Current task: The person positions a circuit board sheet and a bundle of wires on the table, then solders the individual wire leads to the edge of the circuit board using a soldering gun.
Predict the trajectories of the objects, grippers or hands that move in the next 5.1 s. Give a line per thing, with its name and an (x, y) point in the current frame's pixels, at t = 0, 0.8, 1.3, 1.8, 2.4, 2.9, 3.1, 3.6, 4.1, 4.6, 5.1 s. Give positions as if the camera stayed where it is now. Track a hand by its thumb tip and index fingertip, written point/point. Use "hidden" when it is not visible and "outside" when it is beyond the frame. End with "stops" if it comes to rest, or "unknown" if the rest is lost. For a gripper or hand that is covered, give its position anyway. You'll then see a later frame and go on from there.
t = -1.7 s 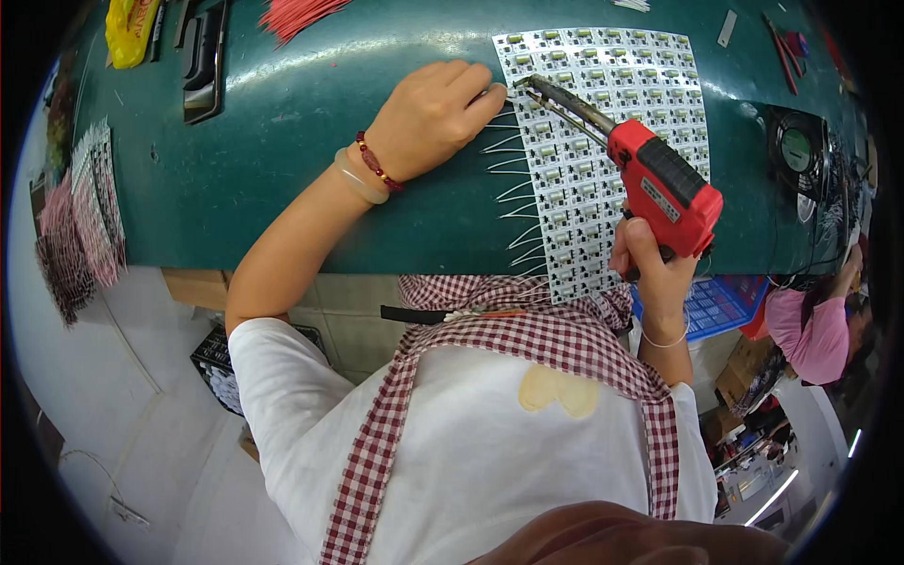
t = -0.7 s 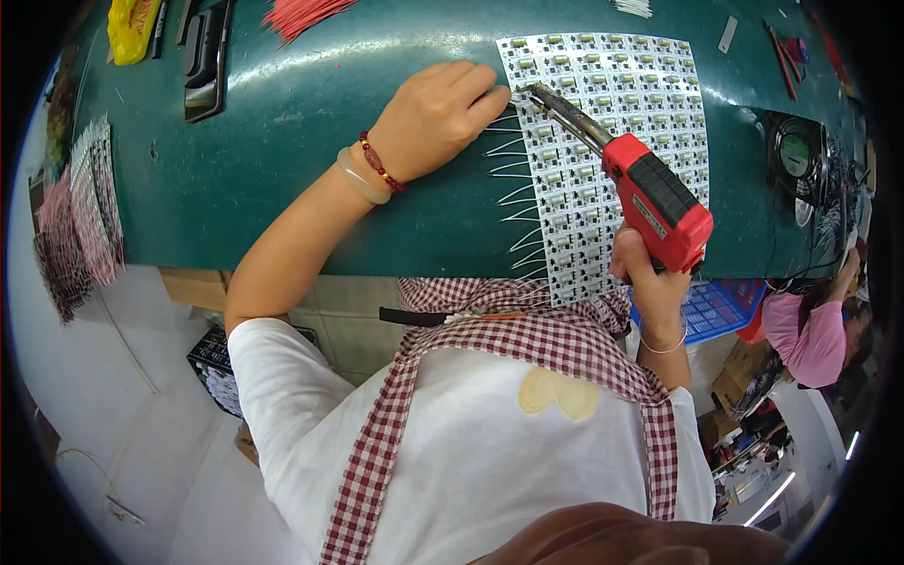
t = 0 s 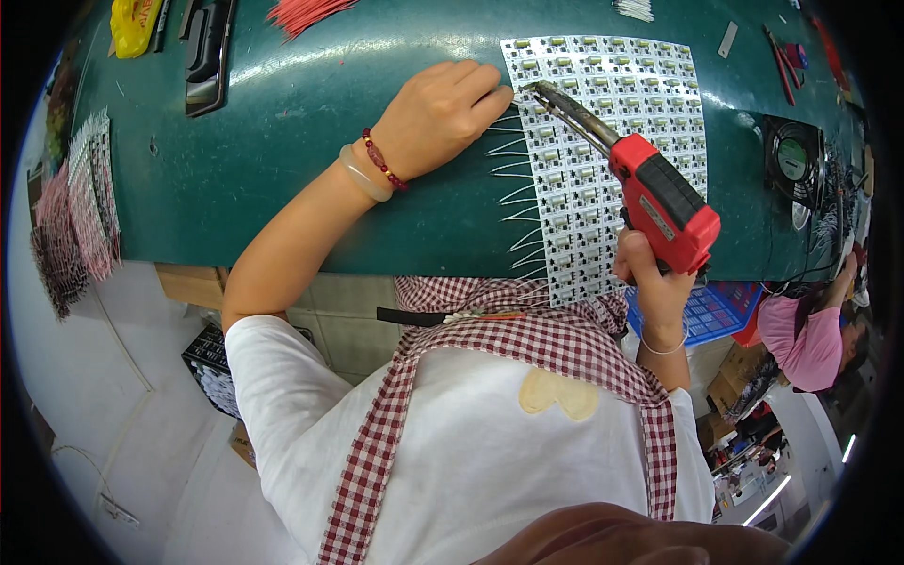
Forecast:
red soldering gun: (654, 195) (653, 196) (662, 204) (652, 212) (649, 216) (651, 215) (650, 214) (646, 214) (661, 218) (624, 202) (660, 180)
left hand: (483, 106)/(503, 95) (485, 106)/(502, 94) (483, 106)/(503, 96) (488, 112)/(510, 103) (490, 112)/(509, 104) (489, 113)/(507, 106) (489, 113)/(507, 108) (489, 113)/(507, 106) (492, 114)/(508, 109) (486, 112)/(499, 104) (457, 92)/(458, 89)
right hand: (614, 242)/(628, 219) (614, 238)/(626, 230) (626, 242)/(632, 233) (619, 250)/(625, 242) (613, 254)/(621, 243) (615, 253)/(623, 244) (622, 249)/(624, 227) (622, 249)/(621, 238) (619, 255)/(628, 245) (603, 241)/(610, 228) (644, 228)/(628, 215)

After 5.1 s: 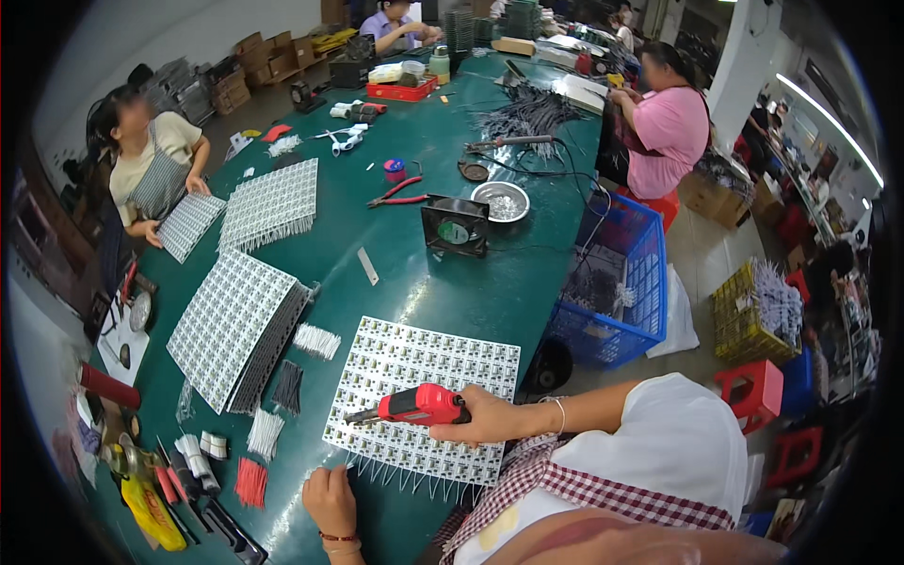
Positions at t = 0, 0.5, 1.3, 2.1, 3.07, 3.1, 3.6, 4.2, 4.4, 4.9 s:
red soldering gun: (415, 405) (385, 409) (382, 431) (390, 443) (401, 462) (401, 462) (420, 418) (416, 391) (413, 390) (426, 382)
left hand: (342, 473)/(340, 473) (375, 465)/(376, 468) (411, 465)/(410, 467) (416, 465)/(416, 469) (433, 485)/(432, 483) (433, 486)/(432, 485) (454, 564)/(454, 544) outside outside (438, 470)/(439, 473)
right hand: (433, 433)/(440, 427) (410, 454)/(393, 421) (413, 466)/(395, 435) (418, 471)/(400, 442) (436, 484)/(415, 464) (436, 484)/(416, 464) (446, 455)/(438, 431) (438, 435)/(438, 428) (441, 438)/(441, 430) (446, 432)/(446, 424)

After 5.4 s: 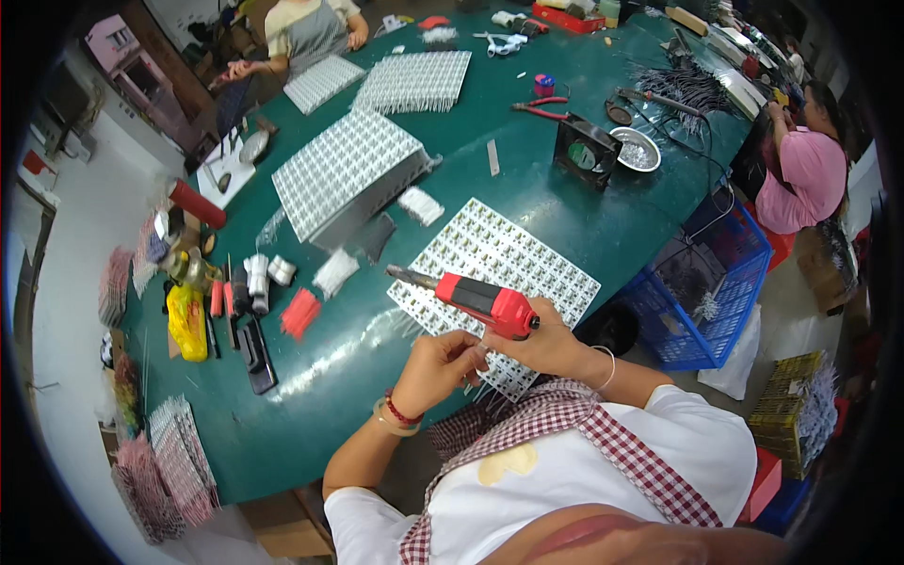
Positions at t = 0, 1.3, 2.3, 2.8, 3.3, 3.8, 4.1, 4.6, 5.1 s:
red soldering gun: (479, 301) (484, 284) (486, 280) (495, 288) (498, 288) (497, 279) (491, 272) (469, 274) (470, 270)
left hand: (481, 349)/(484, 352) (393, 321)/(398, 308) (395, 321)/(399, 308) (396, 323)/(401, 311) (398, 324)/(403, 312) (398, 324)/(402, 312) (393, 323)/(399, 311) (386, 311)/(389, 301) (387, 310)/(390, 300)
right hand: (487, 340)/(487, 319) (484, 317)/(495, 307) (489, 313)/(493, 306) (496, 324)/(503, 314) (498, 329)/(504, 319) (495, 318)/(503, 311) (491, 311)/(500, 308) (472, 301)/(478, 300) (473, 300)/(481, 302)

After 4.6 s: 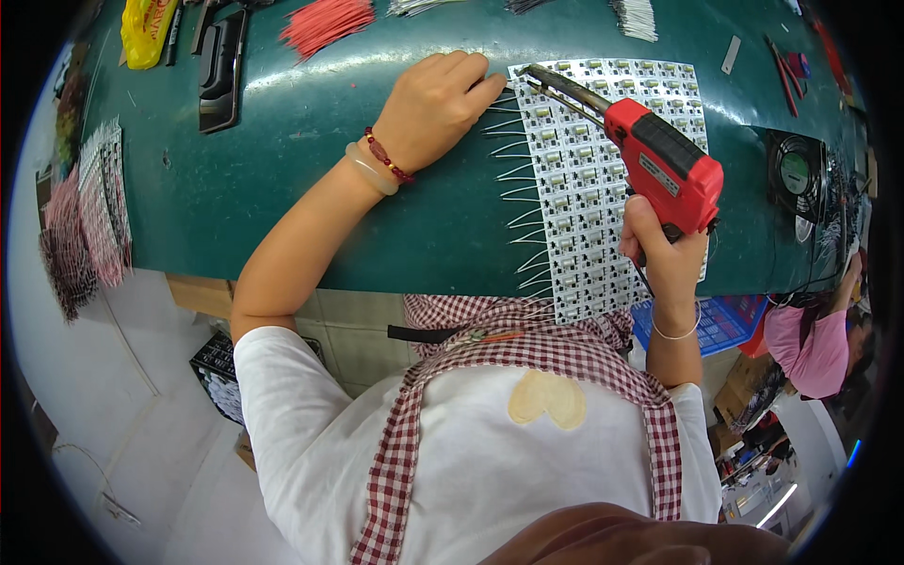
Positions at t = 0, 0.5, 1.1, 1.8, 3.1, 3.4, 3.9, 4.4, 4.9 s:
red soldering gun: (654, 161) (658, 158) (664, 157) (643, 125) hidden (744, 153) (650, 144) (650, 149) (674, 156)
left hand: (483, 89)/(502, 80) (485, 87)/(501, 79) (484, 88)/(499, 78) (467, 86)/(476, 80) (472, 75)/(478, 71) (479, 81)/(488, 76) (482, 87)/(498, 78) stops
right hand: (631, 197)/(632, 196) (630, 194)/(633, 200) (629, 200)/(637, 192) (631, 174)/(614, 181) unknown

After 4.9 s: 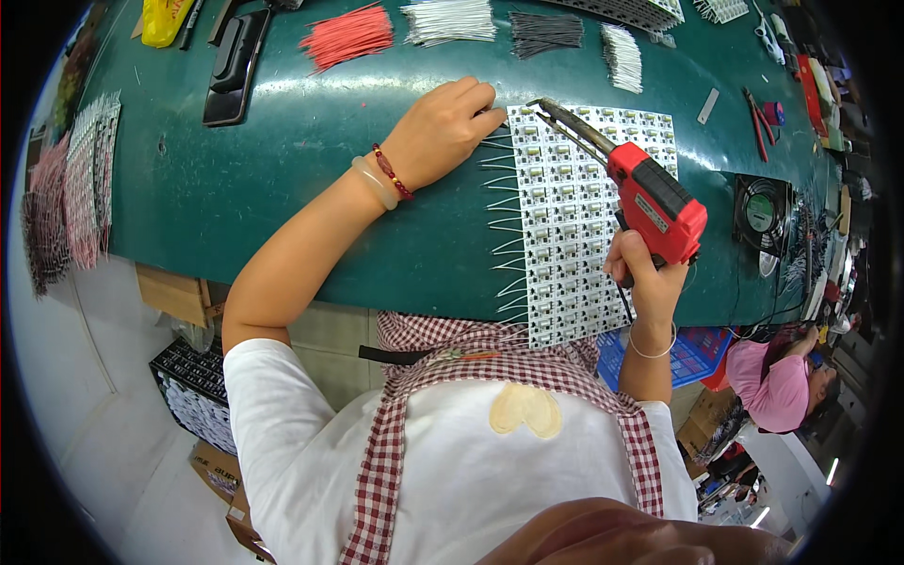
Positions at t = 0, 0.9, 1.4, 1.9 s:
red soldering gun: (648, 196) (638, 211) stops
right hand: (626, 229)/(620, 234) (619, 242)/(613, 261) (604, 247)/(605, 248) (611, 245)/(608, 261)

